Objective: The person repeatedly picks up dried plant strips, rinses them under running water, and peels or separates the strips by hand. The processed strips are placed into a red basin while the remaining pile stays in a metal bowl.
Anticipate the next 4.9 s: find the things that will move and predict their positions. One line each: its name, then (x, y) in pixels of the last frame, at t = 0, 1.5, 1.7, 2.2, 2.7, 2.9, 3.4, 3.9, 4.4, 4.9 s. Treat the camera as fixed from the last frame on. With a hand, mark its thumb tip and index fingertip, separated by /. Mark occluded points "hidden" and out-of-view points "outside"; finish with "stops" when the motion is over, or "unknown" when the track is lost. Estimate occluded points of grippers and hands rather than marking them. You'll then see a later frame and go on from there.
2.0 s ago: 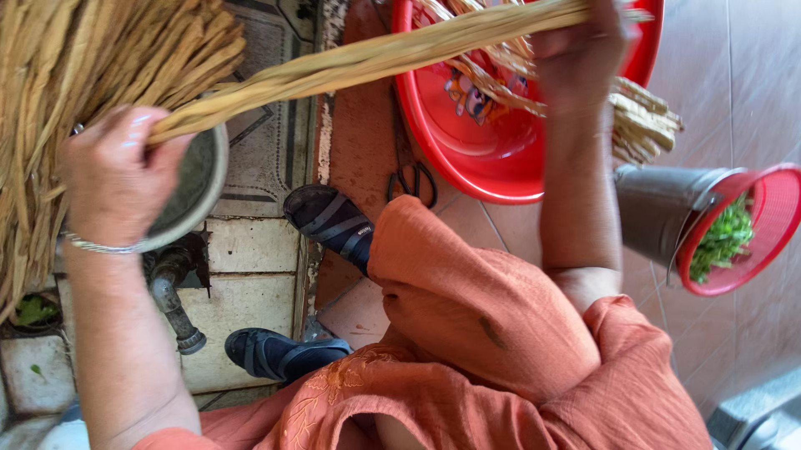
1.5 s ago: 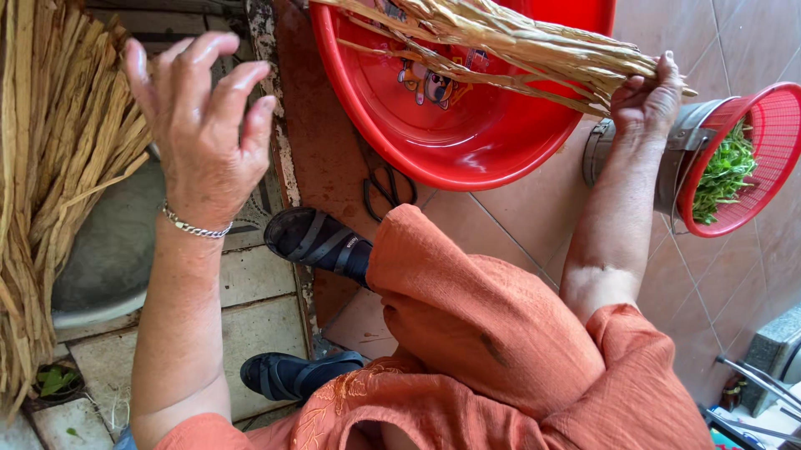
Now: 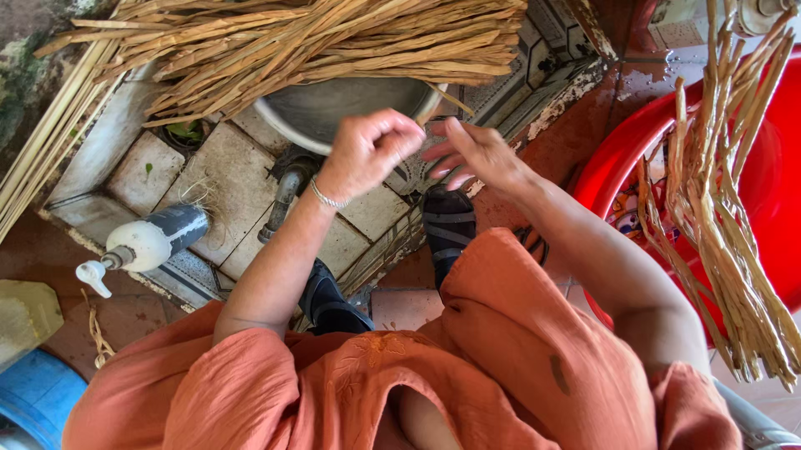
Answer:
small bundle of dried plant strips: (423, 115) (431, 101) (440, 91) (434, 89) (456, 114) (454, 117) (439, 122) (394, 121) (501, 78) (494, 51)
left hand: (416, 138)/(415, 136) (419, 116)/(421, 133) (396, 133)/(393, 148) (316, 135)/(309, 115) (330, 147)/(327, 130) (331, 146)/(329, 132) (447, 47)/(432, 18) (499, 67)/(487, 67) (414, 148)/(405, 154) (330, 116)/(326, 77)
right hand: (450, 125)/(433, 129) outside outside outside outside outside (496, 13)/(490, 9) (543, 9)/(524, 21) outside outside

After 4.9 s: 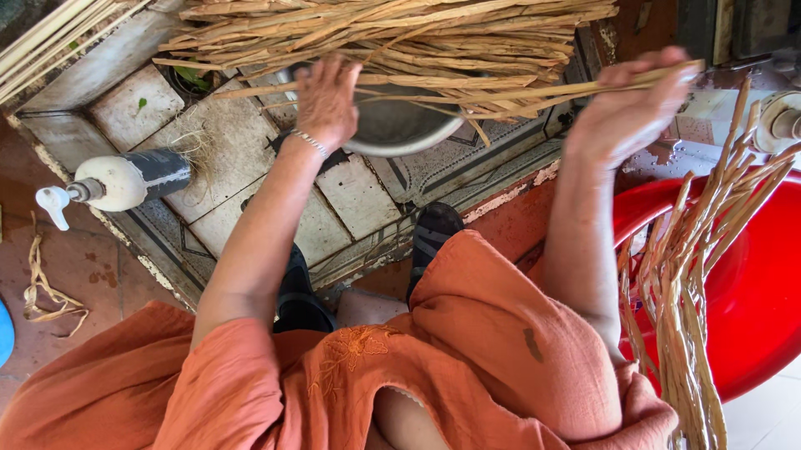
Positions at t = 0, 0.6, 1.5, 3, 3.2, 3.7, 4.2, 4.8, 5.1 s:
small bundle of dried plant strips: (526, 95) (457, 107) (431, 140) (486, 134) (478, 132) (484, 121) (513, 110) (486, 116) (471, 130)
left hand: (349, 107)/(356, 68) (387, 135)/(404, 134) (477, 102)/(474, 100) (414, 111)/(416, 77) (479, 76)/(475, 49) (492, 118)/(477, 122) (397, 149)/(386, 158) (371, 132)/(390, 94) (365, 129)/(373, 111)
right hand: (690, 73)/(661, 61) (529, 66)/(513, 70) (493, 88)/(478, 86) (598, 48)/(589, 52) (544, 59)/(535, 54) (603, 61)/(582, 66) (720, 69)/(706, 63) (602, 70)/(585, 69) (582, 65)/(572, 70)

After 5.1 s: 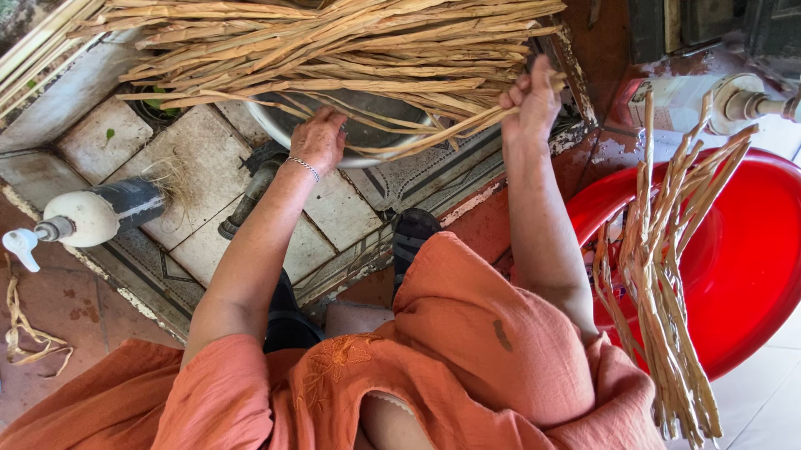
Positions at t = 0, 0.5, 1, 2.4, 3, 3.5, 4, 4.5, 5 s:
small bundle of dried plant strips: (444, 130) (448, 130) (411, 118) (561, 144) (395, 125) (450, 111) (448, 110) (443, 116) (517, 100)
left hand: (340, 137)/(346, 119) (349, 126)/(347, 109) (501, 101)/(491, 86) (333, 141)/(328, 135) (359, 156)/(360, 99) (348, 131)/(364, 110) (428, 90)/(418, 68) (495, 99)/(486, 96) (403, 145)/(394, 150)
right hand: (544, 58)/(535, 65) (520, 56)/(522, 62) (521, 90)/(519, 74) unknown

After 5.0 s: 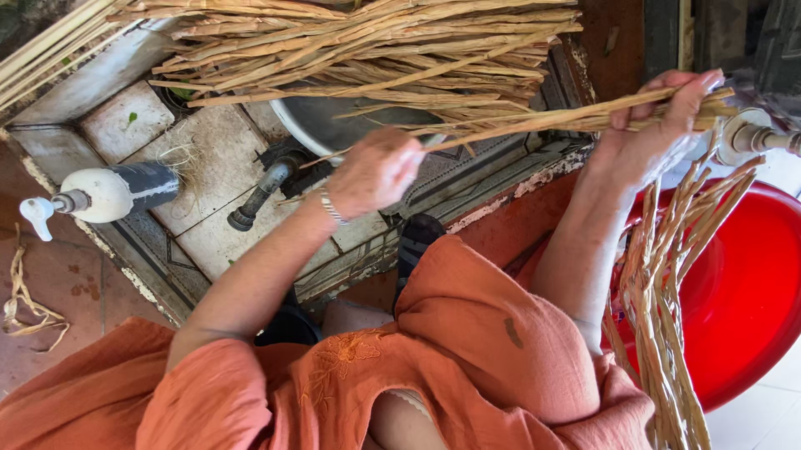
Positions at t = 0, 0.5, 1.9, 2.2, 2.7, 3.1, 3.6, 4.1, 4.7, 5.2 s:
small bundle of dried plant strips: (532, 122) (475, 118) (498, 118) (546, 96) (560, 112) (502, 122) (347, 137) (353, 150) (346, 139) (399, 101)
left hand: (418, 157)/(409, 160) (338, 143)/(342, 119) (412, 142)/(399, 148) (362, 143)/(357, 153) (431, 166)/(421, 63) (378, 158)/(364, 153) (315, 147)/(316, 144) (355, 145)/(355, 140) (321, 161)/(321, 161) (270, 119)/(267, 119)
right hand: (717, 82)/(672, 87) (587, 24)/(581, 26) (638, 51)/(618, 56) (729, 49)/(701, 51) (731, 75)/(701, 66) (743, 92)/(715, 82) (393, 156)/(396, 148) (421, 136)/(405, 123) (396, 168)/(387, 162) (495, 92)/(492, 89)

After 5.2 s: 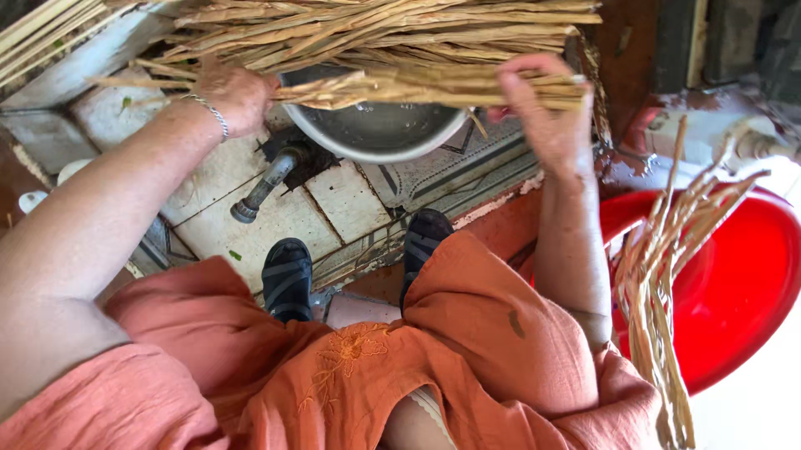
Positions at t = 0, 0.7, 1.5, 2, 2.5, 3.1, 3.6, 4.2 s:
small bundle of dried plant strips: (400, 86) (693, 268) (662, 373) (646, 284) stops
large pile of dried plant strips: (363, 27) (403, 86) (455, 108) (360, 66) (351, 54) (341, 40) (329, 48) (184, 88)
left hand: (266, 102)/(263, 102) (302, 74)/(306, 38) (289, 57)/(295, 35) (291, 47)/(299, 28) unknown
right hand: (503, 84)/(500, 79) (772, 352)/(755, 331) (706, 448)/(687, 436) (698, 389)/(709, 395) (683, 293)/(693, 283) (671, 337)/(681, 328) (645, 294)/(651, 288) (542, 198)/(544, 193)

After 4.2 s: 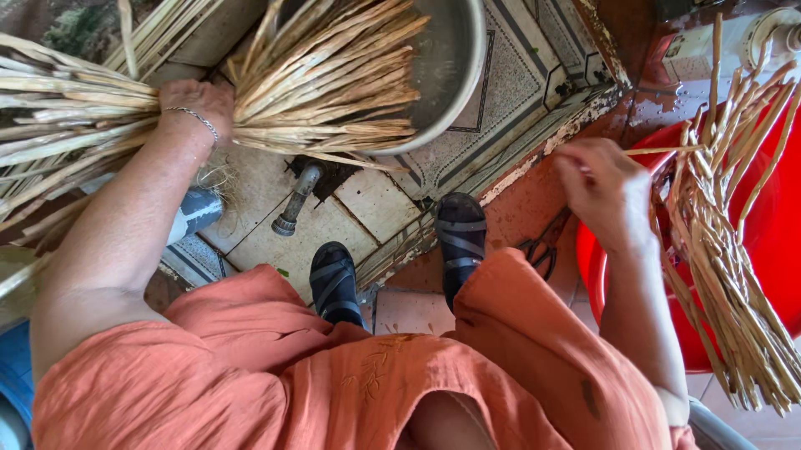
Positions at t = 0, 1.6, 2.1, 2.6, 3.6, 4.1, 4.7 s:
large pile of dried plant strips: (206, 110) (218, 89) (245, 121) (283, 125) (278, 113) (268, 88) (268, 88)
left hand: (219, 129)/(221, 93) (242, 117)/(228, 88) (245, 116)/(250, 89) (376, 134)/(356, 68) (368, 124)/(362, 108) (375, 78)/(368, 53) (402, 83)/(409, 78)
right hand: (563, 160)/(564, 154) (355, 92)/(343, 25) (379, 137)/(351, 46) (390, 149)/(363, 76) (406, 97)/(405, 75) (390, 53)/(394, 54) (410, 29)/(390, 37)

